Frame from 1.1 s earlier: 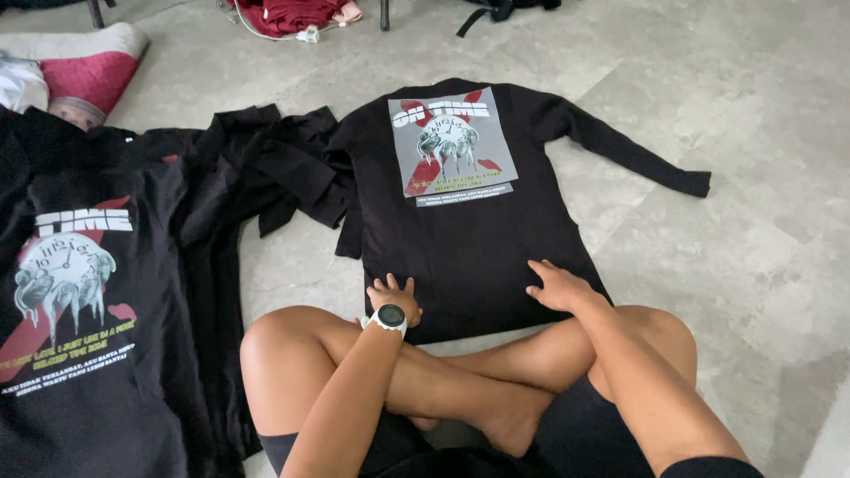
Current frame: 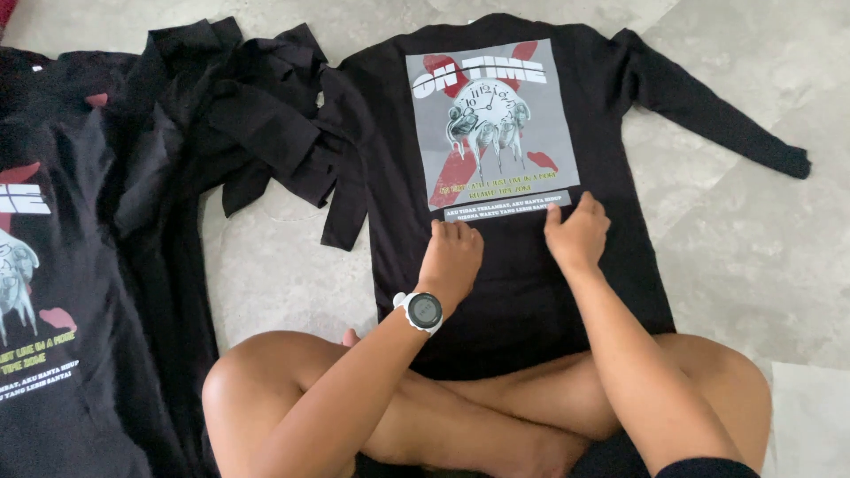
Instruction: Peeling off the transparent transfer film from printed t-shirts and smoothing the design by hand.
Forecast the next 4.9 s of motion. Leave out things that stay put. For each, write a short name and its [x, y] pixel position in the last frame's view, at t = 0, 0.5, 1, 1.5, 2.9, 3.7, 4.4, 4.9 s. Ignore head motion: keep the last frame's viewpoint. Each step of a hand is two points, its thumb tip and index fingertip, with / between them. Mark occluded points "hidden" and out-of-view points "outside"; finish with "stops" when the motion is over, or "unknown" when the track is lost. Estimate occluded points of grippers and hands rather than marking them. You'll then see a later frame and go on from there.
narrow transparent transfer film strip: [501, 207] [501, 207] [501, 207] [501, 207] [496, 195] [494, 196] [504, 198] [626, 244]
left hand: [468, 260]/[468, 234] [479, 269]/[474, 235] [468, 262]/[463, 238] [440, 252]/[437, 221] [430, 254]/[434, 224] [442, 261]/[447, 226] [440, 260]/[447, 224] [481, 258]/[471, 216]
right hand: [555, 210]/[586, 197] [531, 223]/[563, 205] [498, 222]/[508, 180] [473, 246]/[475, 224] [441, 230]/[454, 219] [466, 217]/[469, 218] [481, 215]/[480, 217] [701, 247]/[702, 248]

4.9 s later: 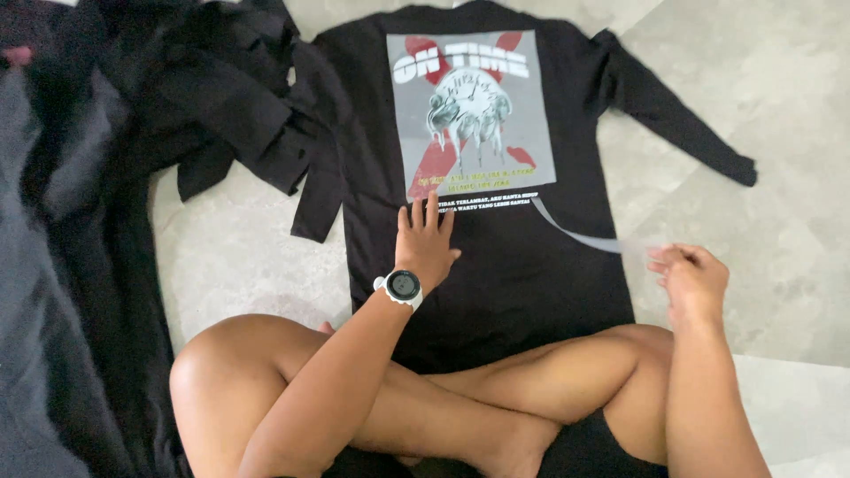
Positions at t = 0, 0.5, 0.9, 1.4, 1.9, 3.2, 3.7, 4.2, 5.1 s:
narrow transparent transfer film strip: [598, 243] [748, 377] [795, 453] [795, 453] hidden hidden hidden hidden hidden
left hand: [459, 252]/[449, 210] [439, 347]/[465, 288] [457, 344]/[470, 289] [438, 256]/[429, 214] [412, 246]/[393, 200] [429, 226]/[408, 180] [439, 227]/[410, 169] [437, 222]/[409, 168] [420, 228]/[395, 169]
right hand: [662, 247]/[663, 249] [783, 384]/[835, 411] [680, 322]/[678, 306] [712, 288]/[711, 263] [433, 242]/[439, 234] [440, 228]/[442, 222] [436, 227]/[439, 224] [467, 249]/[440, 225] [438, 226]/[435, 225]

